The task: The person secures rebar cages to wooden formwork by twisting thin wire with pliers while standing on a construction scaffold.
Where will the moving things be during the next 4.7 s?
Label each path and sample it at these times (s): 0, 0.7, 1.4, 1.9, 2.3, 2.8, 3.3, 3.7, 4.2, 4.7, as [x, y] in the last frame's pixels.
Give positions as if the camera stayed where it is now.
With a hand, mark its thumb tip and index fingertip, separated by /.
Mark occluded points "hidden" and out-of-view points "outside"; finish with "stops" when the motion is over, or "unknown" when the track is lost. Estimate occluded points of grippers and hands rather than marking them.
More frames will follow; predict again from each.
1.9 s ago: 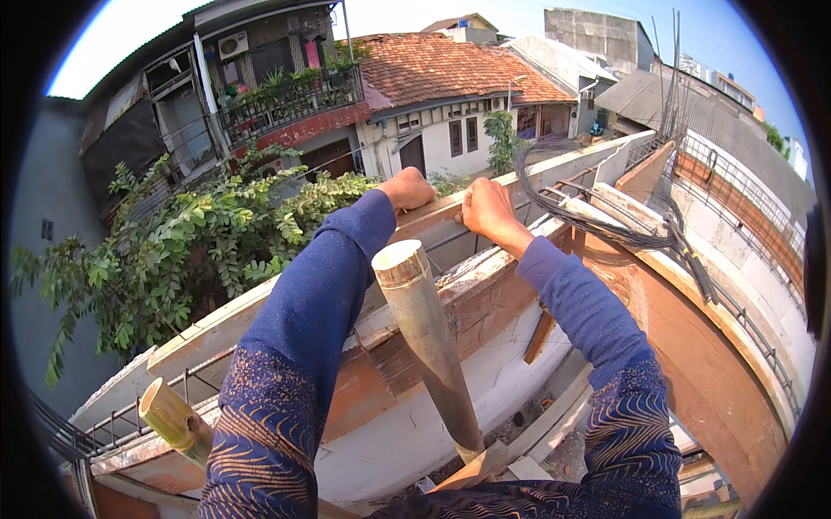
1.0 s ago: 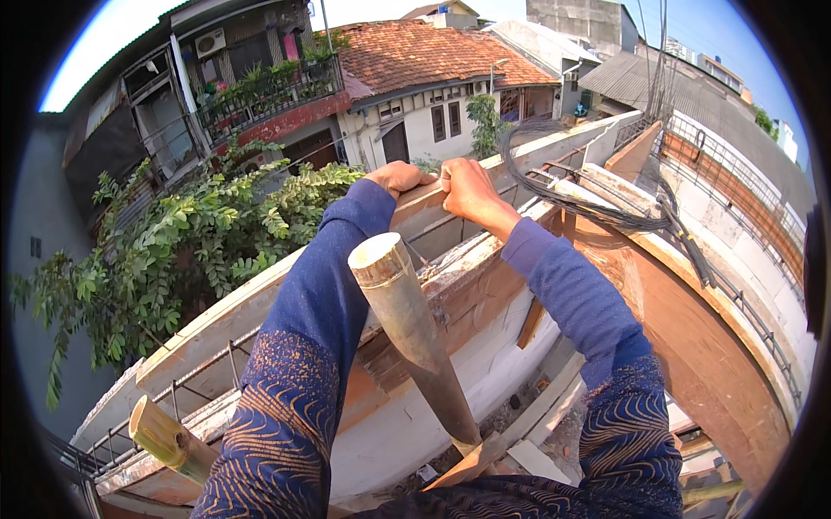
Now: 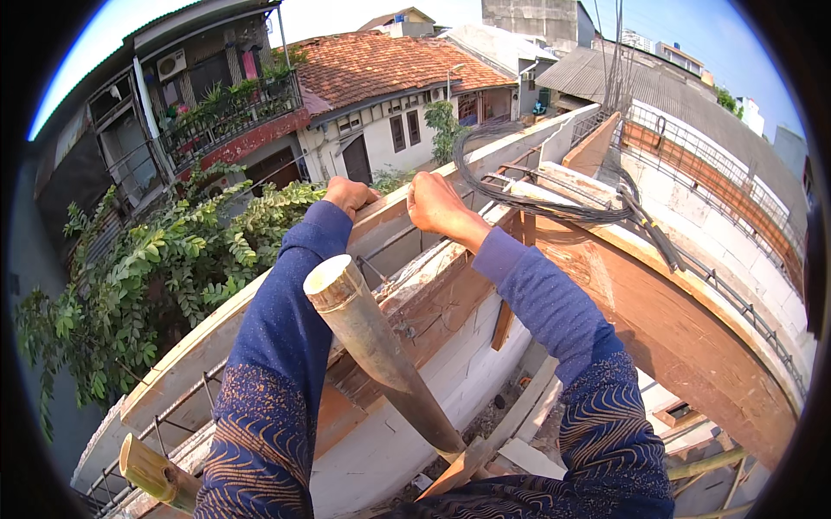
thin tie wire strand: [396, 193] [400, 192] [413, 196] [411, 192] [407, 198] [405, 195] [399, 196] [402, 196] [405, 202] [410, 196]
left hand: [381, 197]/[378, 194] [381, 182]/[380, 182] [398, 204]/[407, 195] [402, 205]/[400, 199] stops
right hand: [422, 207]/[418, 209] [420, 209]/[422, 212] [425, 199]/[426, 199] [416, 188]/[411, 184] [417, 193]/[412, 192] [424, 198]/[418, 196] [417, 200]/[417, 198] [419, 205]/[421, 201] [415, 203]/[413, 187] [421, 201]/[424, 198]

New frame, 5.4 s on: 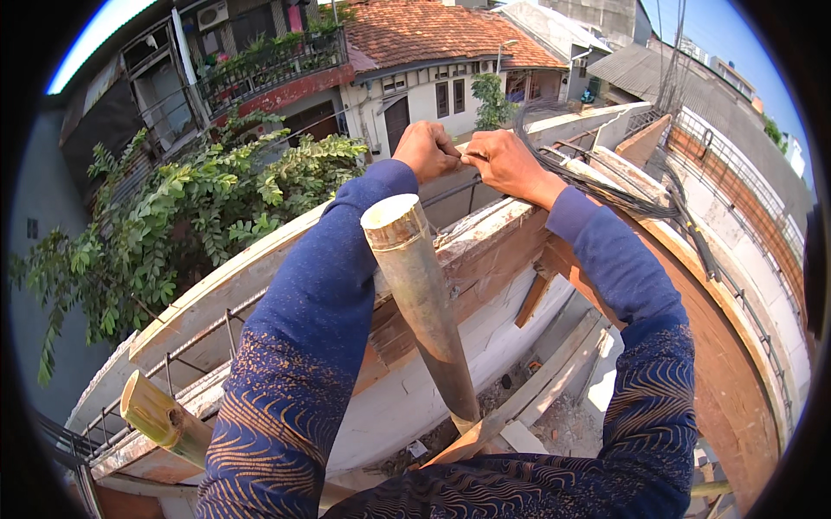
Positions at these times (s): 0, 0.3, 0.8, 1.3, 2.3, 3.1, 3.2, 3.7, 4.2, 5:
thin tie wire strand: [462, 156] [476, 155] [458, 221] [516, 321] [499, 266] [507, 218] [508, 217] [510, 217] [510, 217] [510, 193]
left hand: [463, 165]/[453, 159] [456, 166]/[454, 157] [449, 165]/[446, 160] [448, 163]/[445, 157] [499, 199]/[492, 201] [502, 202]/[490, 205] [502, 203]/[490, 207] [499, 204]/[489, 206] [511, 198]/[514, 191] [503, 154]/[501, 160]
right hand: [474, 165]/[474, 157] [495, 156]/[496, 145] [452, 278]/[464, 266] [553, 342]/[547, 344] [520, 278]/[514, 271] [508, 241]/[512, 227] [507, 241]/[511, 227] [507, 222]/[520, 218] [510, 228]/[538, 215] [600, 235]/[625, 232]

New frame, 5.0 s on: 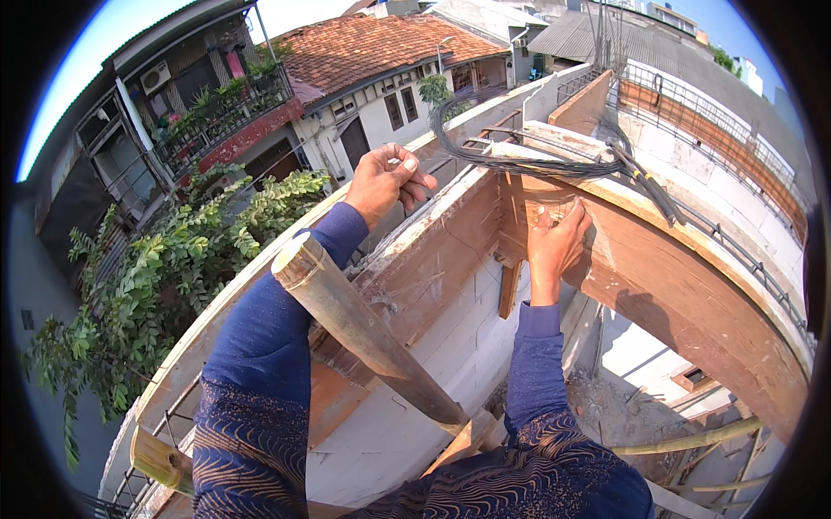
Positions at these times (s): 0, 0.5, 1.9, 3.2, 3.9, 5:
thin tie wire strand: [435, 195] [417, 189] [317, 148] [406, 177] [369, 158] [436, 197]
left hand: [418, 158]/[418, 165] [384, 125]/[387, 130] [138, 52]/[147, 50] [348, 113]/[360, 131] [274, 79]/[289, 86] [419, 202]/[420, 189]
right hand: [547, 209]/[573, 199] [547, 223]/[544, 223] [460, 172]/[477, 134] [454, 133]/[432, 167] [451, 166]/[435, 170] [448, 189]/[452, 191]

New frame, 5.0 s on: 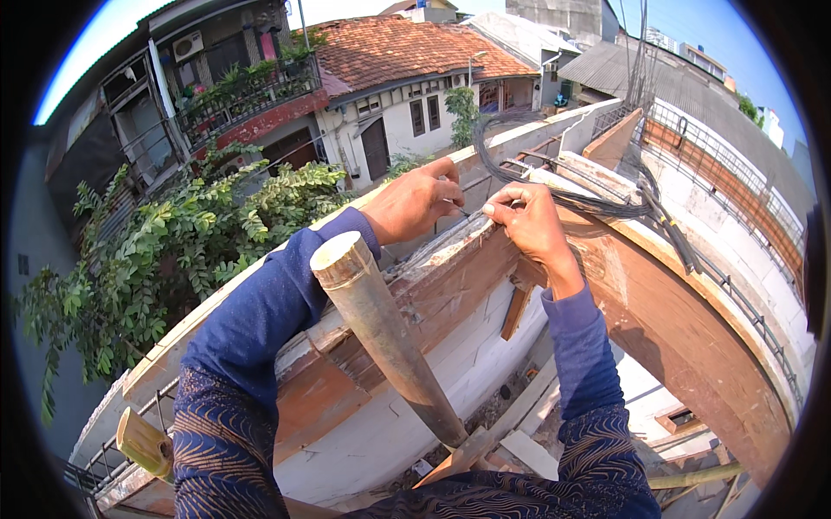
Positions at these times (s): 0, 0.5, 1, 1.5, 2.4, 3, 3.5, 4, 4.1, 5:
black-handled pliers with yellow bands: [671, 234] [671, 234] [671, 234] [671, 234] [671, 234] [665, 222] [661, 214] [676, 163] [629, 156] [476, 152]
thin tie wire strand: [473, 214] [473, 206] [454, 204] [451, 203] [446, 202] hidden hidden hidden hidden hidden
left hand: [456, 217]/[459, 203] [446, 221]/[456, 212] [421, 208]/[430, 198] [413, 207]/[424, 197] [419, 199]/[415, 197] [415, 198]/[399, 192] [415, 199]/[402, 195] [417, 196]/[399, 193] [417, 195]/[397, 193] [418, 189]/[397, 193]
right hand: [485, 208]/[488, 210] [485, 182]/[484, 195] [496, 189]/[477, 208] [492, 221]/[476, 203] [494, 223]/[473, 198] [662, 186]/[667, 185] [670, 232]/[681, 220] [694, 203]/[688, 164] [670, 186]/[650, 150] [493, 119]/[478, 114]

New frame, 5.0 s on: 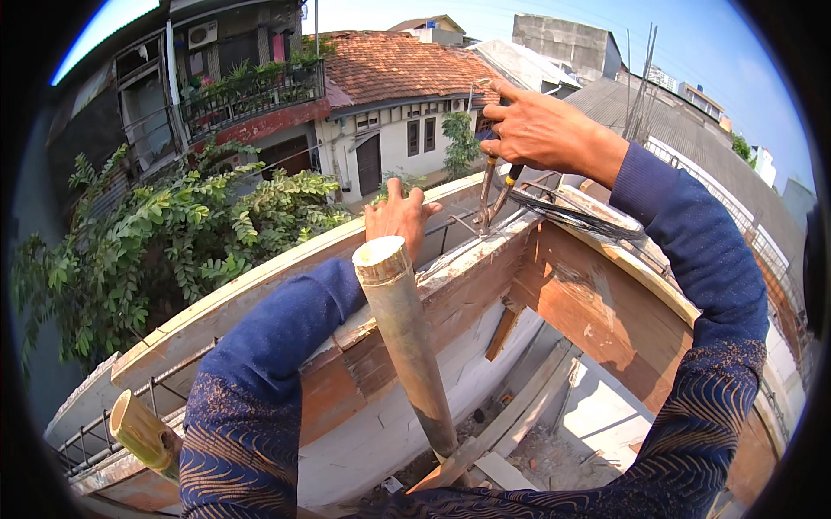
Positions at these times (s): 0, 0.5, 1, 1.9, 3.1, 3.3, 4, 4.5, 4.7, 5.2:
black-handled pliers with yellow bands: [497, 179] [488, 179] [525, 202] [529, 265] [516, 188] [515, 193] [561, 228] [463, 172] [434, 192] [448, 187]
left hand: [431, 207]/[410, 208] [433, 208]/[409, 207] [436, 206]/[410, 203] [469, 244]/[422, 206] [473, 274]/[422, 203] [471, 256]/[428, 218] [431, 218]/[407, 224] [426, 215]/[407, 223] [427, 217]/[407, 224] [419, 211]/[410, 212]
right hand: [509, 151]/[496, 144] [495, 149]/[497, 143] [559, 181]/[567, 180] [554, 286]/[562, 280] [538, 153]/[546, 150] [538, 154]/[547, 154] [594, 241]/[590, 209] [477, 207]/[486, 203] [476, 212]/[476, 205] [472, 216]/[477, 212]

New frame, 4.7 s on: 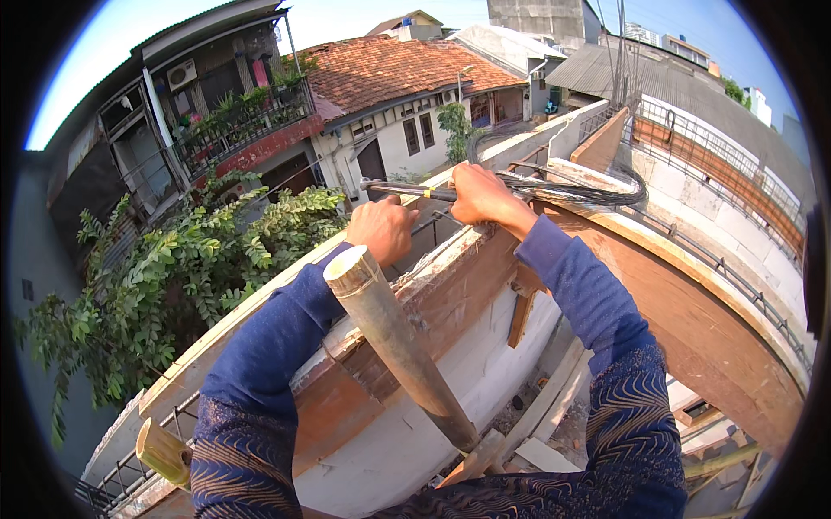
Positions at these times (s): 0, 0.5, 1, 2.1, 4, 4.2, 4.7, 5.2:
black-handled pliers with yellow bands: [414, 191] [428, 184] [453, 160] [699, 236] [709, 252] stops
thin tie wire strand: hidden hidden hidden hidden [391, 92] [402, 86] [453, 54] [441, 177]
left hand: [415, 217]/[398, 227] [406, 212]/[398, 214] [403, 212]/[390, 219] [402, 206]/[384, 216] [357, 39]/[350, 35] [384, 36]/[378, 32] [529, 143]/[526, 140] [366, 161]/[363, 174]
right hand: [465, 202]/[465, 195] [462, 208]/[467, 202] [469, 191]/[482, 193] [702, 251]/[722, 264] [423, 150]/[416, 159] [448, 117]/[430, 135] [448, 11]/[449, 10] [525, 191]/[527, 196]

